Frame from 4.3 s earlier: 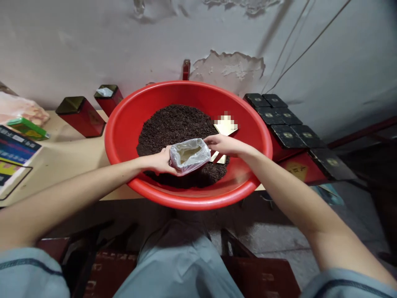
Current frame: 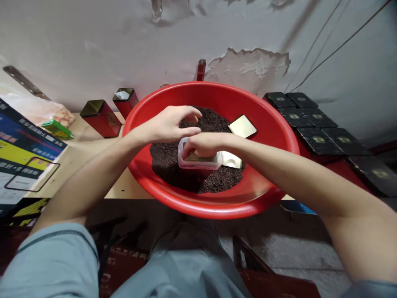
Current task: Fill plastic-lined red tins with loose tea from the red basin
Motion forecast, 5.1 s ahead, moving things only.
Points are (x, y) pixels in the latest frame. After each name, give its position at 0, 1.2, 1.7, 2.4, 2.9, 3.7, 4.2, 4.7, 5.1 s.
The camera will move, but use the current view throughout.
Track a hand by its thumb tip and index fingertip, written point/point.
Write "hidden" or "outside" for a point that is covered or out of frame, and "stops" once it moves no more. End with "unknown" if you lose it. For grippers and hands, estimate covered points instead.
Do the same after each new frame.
red tea tin with plastic liner: (200, 157) (200, 160) (200, 160) (200, 160) (200, 160) (200, 159) (203, 167) (176, 148) (201, 158)
right hand: (188, 155)/(184, 157) (218, 161)/(213, 137) (203, 128)/(213, 125) (206, 132)/(206, 127) (200, 153)/(192, 149) (207, 123)/(207, 121) (211, 129)/(213, 123) (208, 125)/(209, 119) (207, 126)/(209, 121)

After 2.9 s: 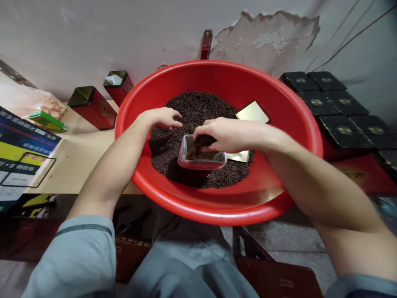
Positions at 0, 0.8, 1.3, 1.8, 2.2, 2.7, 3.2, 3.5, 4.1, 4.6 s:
red tea tin with plastic liner: (202, 154) (204, 153) (206, 161) (177, 140) (204, 151) (176, 144) stops
left hand: (180, 126)/(180, 118) (202, 138)/(200, 138) (193, 151)/(196, 142) (163, 133)/(162, 124) (191, 141)/(191, 134) (162, 138)/(160, 129) (180, 121)/(168, 117) (167, 111)/(161, 113) (166, 125)/(166, 127) (169, 130)/(170, 129)
right hand: (204, 147)/(195, 142) (213, 111)/(212, 108) (216, 117)/(218, 110) (213, 113)/(215, 106) (212, 114)/(215, 108) (209, 114)/(213, 112) (207, 131)/(207, 121) (200, 145)/(199, 127) (200, 115)/(198, 109) (165, 125)/(169, 118)

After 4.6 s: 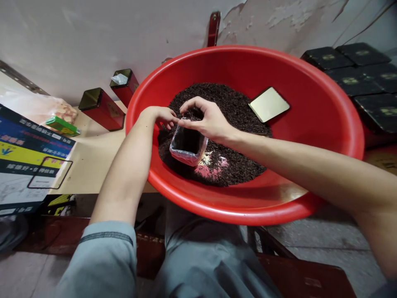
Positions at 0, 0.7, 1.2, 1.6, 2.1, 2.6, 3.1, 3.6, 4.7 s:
right hand: (176, 122)/(180, 114) (219, 152)/(211, 122) (217, 143)/(210, 129) (211, 150)/(206, 135) (215, 120)/(211, 117) (183, 129)/(179, 127) (219, 149)/(208, 124) (216, 143)/(211, 138) (198, 116)/(191, 114)

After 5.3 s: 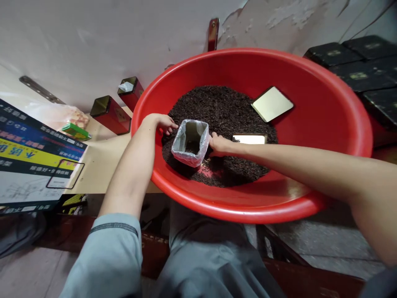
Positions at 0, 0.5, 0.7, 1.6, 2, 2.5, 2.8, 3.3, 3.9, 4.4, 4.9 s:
gold inner lid with round dimple: (249, 142) (249, 142) (249, 142) (249, 142) (249, 142) (249, 142) (249, 142) (249, 142) (242, 151) (255, 108) (269, 109)
left hand: (179, 131)/(176, 130) (182, 128)/(180, 130) (189, 123)/(188, 127) (191, 127)/(197, 127) (190, 127)/(195, 127) (191, 127)/(193, 126) (193, 128)/(192, 126) (190, 127)/(194, 127) stops
right hand: (210, 157)/(204, 139) (208, 118)/(209, 110) (195, 126)/(191, 116) (210, 161)/(208, 139) (212, 143)/(210, 143) (192, 131)/(183, 131) (195, 131)/(185, 135) (236, 133)/(230, 129) (241, 155)/(234, 141) (260, 109)/(254, 103) (267, 98)/(271, 89)

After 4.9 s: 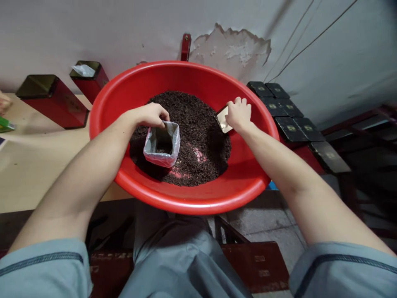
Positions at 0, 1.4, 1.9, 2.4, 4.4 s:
gold inner lid with round dimple: (226, 120) (214, 140) stops
right hand: (224, 112)/(227, 105) (179, 114)/(179, 116) (160, 106)/(159, 113) (172, 93)/(161, 90) (155, 119)/(159, 108)

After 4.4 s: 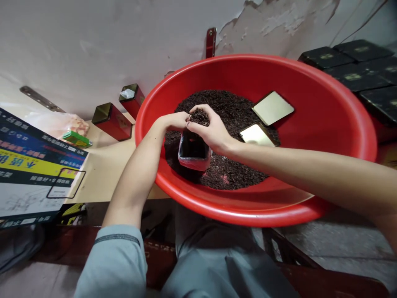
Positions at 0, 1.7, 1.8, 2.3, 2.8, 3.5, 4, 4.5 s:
right hand: (188, 124)/(190, 113) (197, 100)/(201, 114) (203, 111)/(206, 112) (215, 148)/(209, 133) (217, 145)/(208, 136) (191, 117)/(192, 102) (183, 124)/(187, 108) (188, 122)/(190, 112)

